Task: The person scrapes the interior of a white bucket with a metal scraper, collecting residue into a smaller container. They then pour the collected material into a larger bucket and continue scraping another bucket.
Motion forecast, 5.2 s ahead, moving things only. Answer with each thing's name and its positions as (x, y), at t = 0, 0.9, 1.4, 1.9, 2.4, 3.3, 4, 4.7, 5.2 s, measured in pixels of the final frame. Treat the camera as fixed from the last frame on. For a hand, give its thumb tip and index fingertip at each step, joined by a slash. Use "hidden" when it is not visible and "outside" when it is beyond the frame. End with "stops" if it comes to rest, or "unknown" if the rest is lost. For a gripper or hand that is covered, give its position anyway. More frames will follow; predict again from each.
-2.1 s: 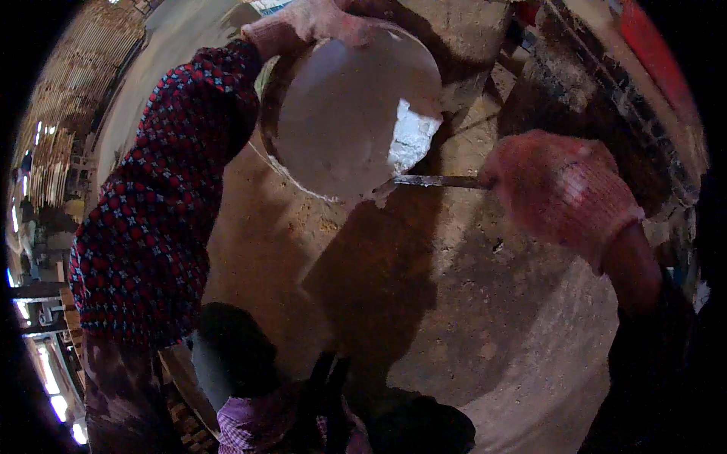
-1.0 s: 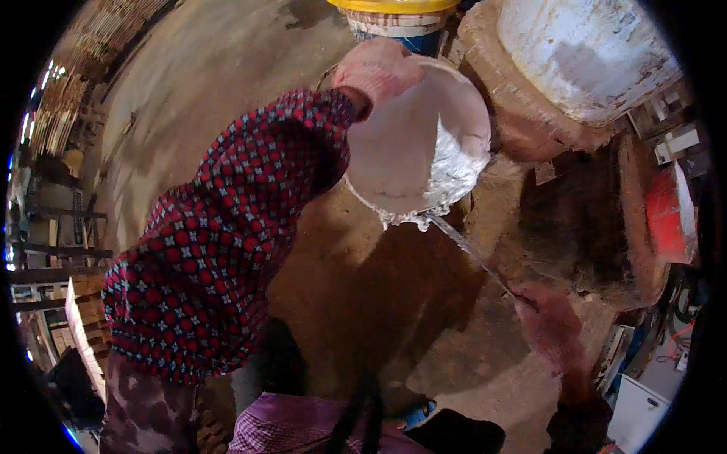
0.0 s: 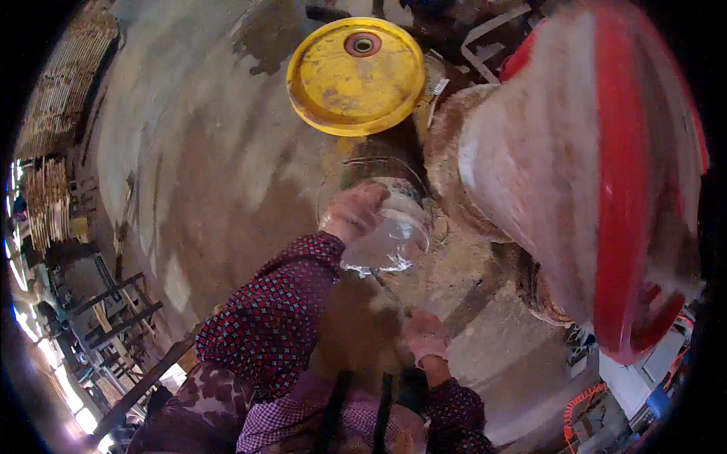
open bucket with white crusted interior: (382, 213) (375, 204) (370, 200) (379, 202) (361, 191) (378, 210) (371, 203) (375, 197) (353, 207)
long thin metal scraper: (392, 295) (420, 289) (413, 286) (409, 292) (411, 268) (404, 295) (395, 293) (398, 292) (417, 281)
left hand: (382, 211)/(385, 191) (375, 168)/(372, 152) (367, 160)/(362, 141) (357, 168)/(347, 158) (324, 155)/(322, 149) (364, 197)/(358, 179) (357, 187)/(353, 168) (355, 153)/(354, 145) (311, 195)/(295, 190)
right hand: (415, 321)/(415, 315) (439, 314)/(438, 307) (430, 314)/(433, 310) (401, 330)/(410, 318) (413, 306)/(418, 293) (414, 324)/(418, 325) (407, 315)/(411, 313) (412, 324)/(416, 325) (436, 307)/(440, 304)

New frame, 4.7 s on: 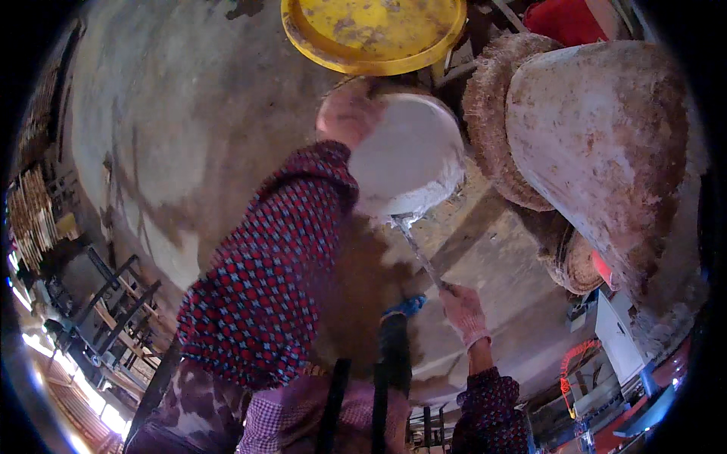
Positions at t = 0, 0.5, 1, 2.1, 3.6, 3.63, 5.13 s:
open bucket with white crusted interior: (400, 152) (372, 164) (383, 178) (367, 162) (352, 152) (354, 153) (364, 176)
long thin metal scraper: (423, 258) (447, 249) (439, 262) (423, 248) (409, 239) (409, 239) (404, 268)
left hand: (376, 100)/(372, 90) (321, 151)/(299, 146) (350, 193)/(331, 169) (319, 155)/(306, 149) (299, 120)/(294, 122) (302, 120)/(299, 123) (318, 150)/(315, 142)
right hand: (440, 294)/(441, 293) (468, 279)/(471, 275) (461, 279)/(458, 275) (430, 279)/(435, 279) (408, 291)/(421, 279) (409, 293)/(422, 283) (410, 283)/(415, 285)

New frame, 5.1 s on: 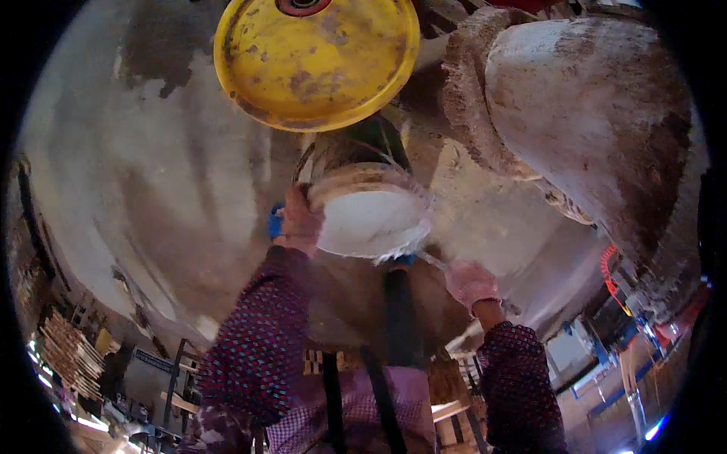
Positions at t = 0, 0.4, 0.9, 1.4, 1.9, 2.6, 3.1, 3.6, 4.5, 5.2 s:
open bucket with white crusted interior: (366, 199) (360, 187) (344, 168) (354, 200) (355, 207) (342, 199) (386, 198) (359, 163) (367, 186) (358, 164)
long thin metal scraper: (434, 261) (436, 248) (416, 226) (435, 225) (436, 272) (419, 229) (431, 235) (415, 212) (406, 204) (420, 184)
left hand: (315, 196)/(307, 188) (286, 169)/(295, 159) (287, 144)/(276, 147) (309, 221)/(300, 216) (311, 184)/(300, 165) (303, 215)/(284, 194) (357, 175)/(350, 147) (320, 137)/(307, 117) (320, 170)/(307, 146) (318, 136)/(308, 115)
right hand: (445, 272)/(449, 270) (449, 259)/(456, 262) (437, 250)/(436, 248) (446, 267)/(449, 250) (444, 315)/(446, 290) (442, 283)/(438, 263) (449, 271)/(442, 266) (413, 243)/(408, 240) (419, 251)/(422, 235) (430, 224)/(430, 221)

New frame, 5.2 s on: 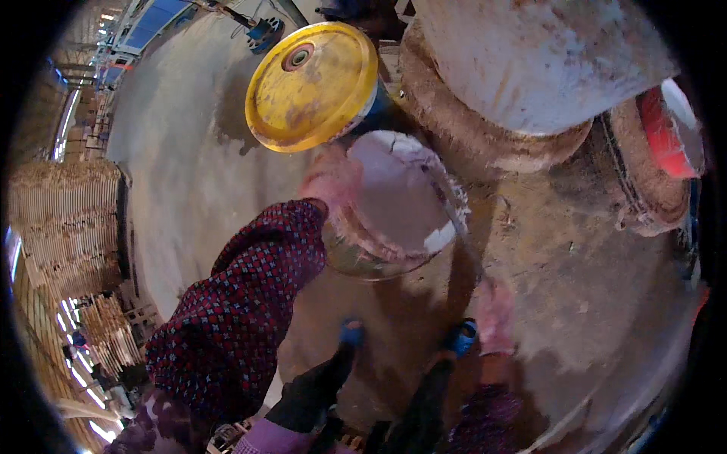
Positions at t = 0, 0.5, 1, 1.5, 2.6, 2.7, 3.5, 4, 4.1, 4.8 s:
open bucket with white crusted interior: (389, 210) (410, 216) (435, 237) (444, 230) stops
long thin metal scraper: (466, 238) (457, 256) (461, 270) (463, 271) (469, 294) (469, 291) (465, 290) (460, 294) (455, 296) (463, 290)
left hand: (342, 174)/(339, 160) (398, 173)/(393, 161) (467, 189)/(460, 174) (456, 186)/(459, 182) (460, 180)/(467, 174) (458, 180)/(466, 174) (462, 175)/(469, 173) (463, 176)/(469, 174) (466, 178)/(473, 176) (461, 172)/(465, 168)
right hand: (477, 287)/(482, 287) (477, 305)/(480, 300) (467, 321)/(465, 318) (461, 317)/(463, 312) (473, 337)/(468, 331) (471, 331)/(466, 329) (457, 340)/(466, 321) (446, 325)/(454, 308) (444, 322)/(452, 305) (453, 330)/(460, 313)

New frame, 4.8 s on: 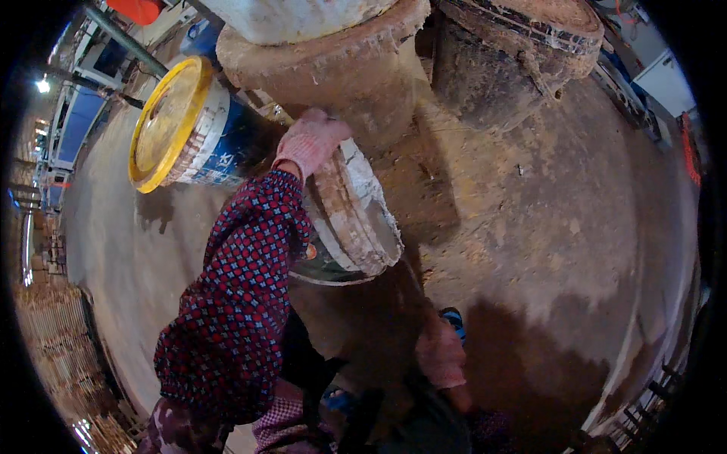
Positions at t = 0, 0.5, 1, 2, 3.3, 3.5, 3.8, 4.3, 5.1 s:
open bucket with white crusted interior: (343, 213) (334, 211) (341, 216) (337, 209) (329, 210) (329, 210) (340, 210) (328, 208) (335, 212)
long thin metal scraper: (413, 277) (414, 278) (412, 283) (413, 288) (412, 270) (415, 268) (411, 271) (404, 279) (397, 295)
left hand: (333, 139)/(338, 135) (323, 134)/(328, 128) (328, 139)/(337, 133) (334, 140)/(332, 138) (327, 135)/(325, 134) (322, 139)/(320, 139) (333, 134)/(327, 137) (317, 139)/(309, 130) (319, 147)/(313, 137)
right hand: (427, 329)/(425, 305) (436, 342)/(434, 314) (422, 327)/(423, 305) (425, 320)/(423, 306) (436, 325)/(430, 310) (442, 311)/(435, 302) (408, 320)/(406, 313) (409, 314)/(404, 311) (401, 321)/(397, 318)

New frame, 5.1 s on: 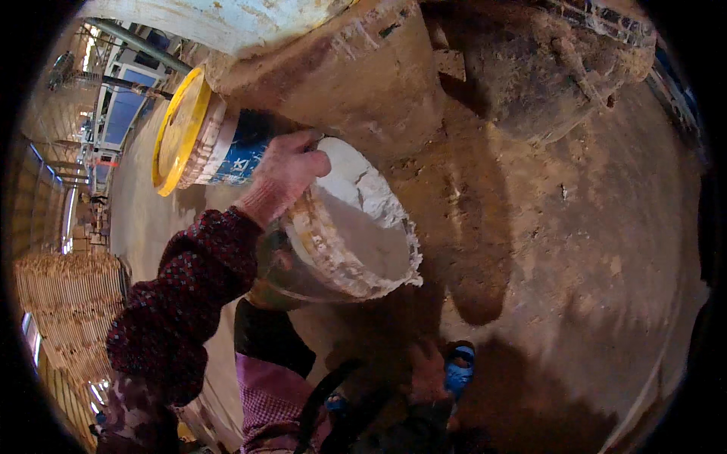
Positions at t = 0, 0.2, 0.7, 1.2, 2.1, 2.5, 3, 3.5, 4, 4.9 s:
open bucket with white crusted interior: (338, 229) (343, 225) (345, 231) (345, 228) (355, 233) (353, 225) (357, 223) (366, 238) (362, 230) (348, 244)
long thin metal scraper: (410, 316) (409, 296) (434, 316) (435, 318) (482, 294) (492, 282) (460, 327) (462, 316) (476, 291) (426, 252)
left hand: (321, 160)/(322, 147) (330, 152)/(327, 147) (346, 155)/(344, 151) (344, 163)/(339, 155) (358, 153)/(354, 150) (351, 156)/(353, 154) (351, 154)/(351, 149) (371, 174)/(368, 147) (340, 175)/(347, 146) (362, 201)/(363, 166)
right hand: (405, 345)/(406, 338) (399, 322)/(395, 317) (446, 384)/(448, 373) (453, 372)/(445, 381) (533, 336)/(539, 321) (550, 307)/(547, 306) (499, 380)/(502, 376) (492, 359)/(495, 357) (524, 330)/(532, 323) (476, 247)/(487, 243)

